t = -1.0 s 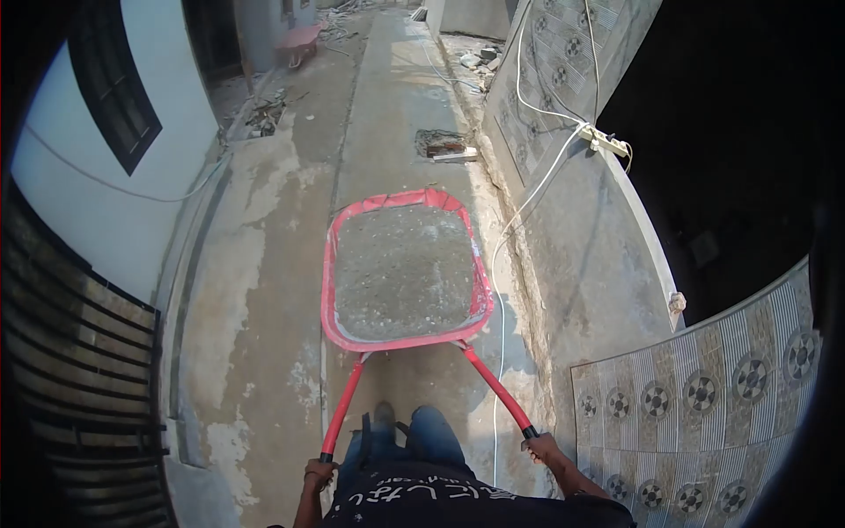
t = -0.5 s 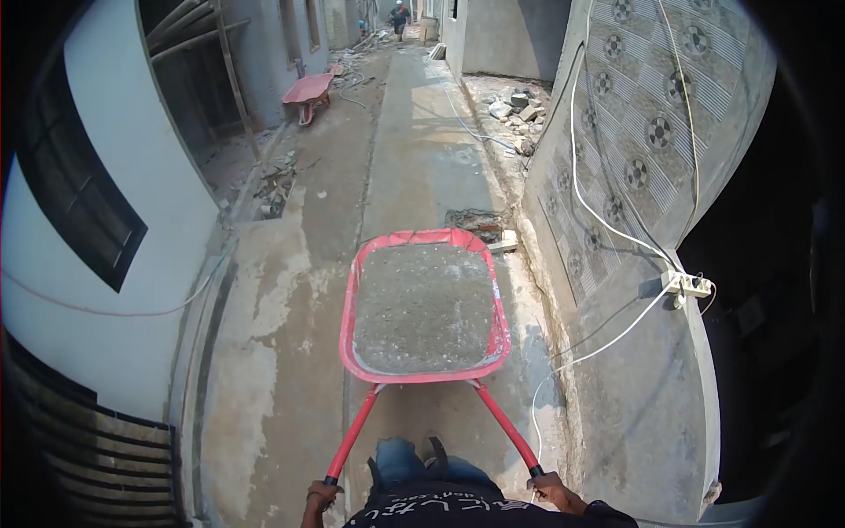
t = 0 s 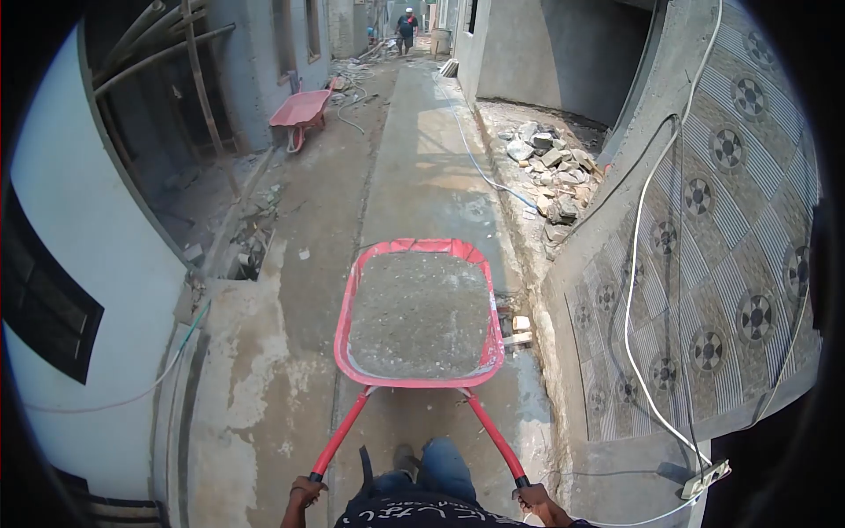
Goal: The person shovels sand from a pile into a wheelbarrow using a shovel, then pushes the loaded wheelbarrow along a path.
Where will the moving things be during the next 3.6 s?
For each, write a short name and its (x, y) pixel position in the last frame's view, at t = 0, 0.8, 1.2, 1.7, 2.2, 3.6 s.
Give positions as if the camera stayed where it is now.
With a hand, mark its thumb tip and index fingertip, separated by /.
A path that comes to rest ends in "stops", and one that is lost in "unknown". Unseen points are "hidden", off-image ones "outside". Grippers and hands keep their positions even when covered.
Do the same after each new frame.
red wheelbarrow loaded with sand: (419, 314) (419, 269) (421, 238) (424, 216) (421, 194) (429, 166)
left hand: (330, 492)/(321, 494) (330, 430)/(321, 432) (342, 407)/(333, 412) (352, 368)/(344, 373) (349, 330)/(341, 336) (392, 263)/(385, 270)
right hand: (516, 498)/(521, 498) (512, 438)/(514, 439) (519, 409)/(520, 410) (521, 363)/(524, 363) (505, 325)/(510, 324) (528, 260)/(530, 265)

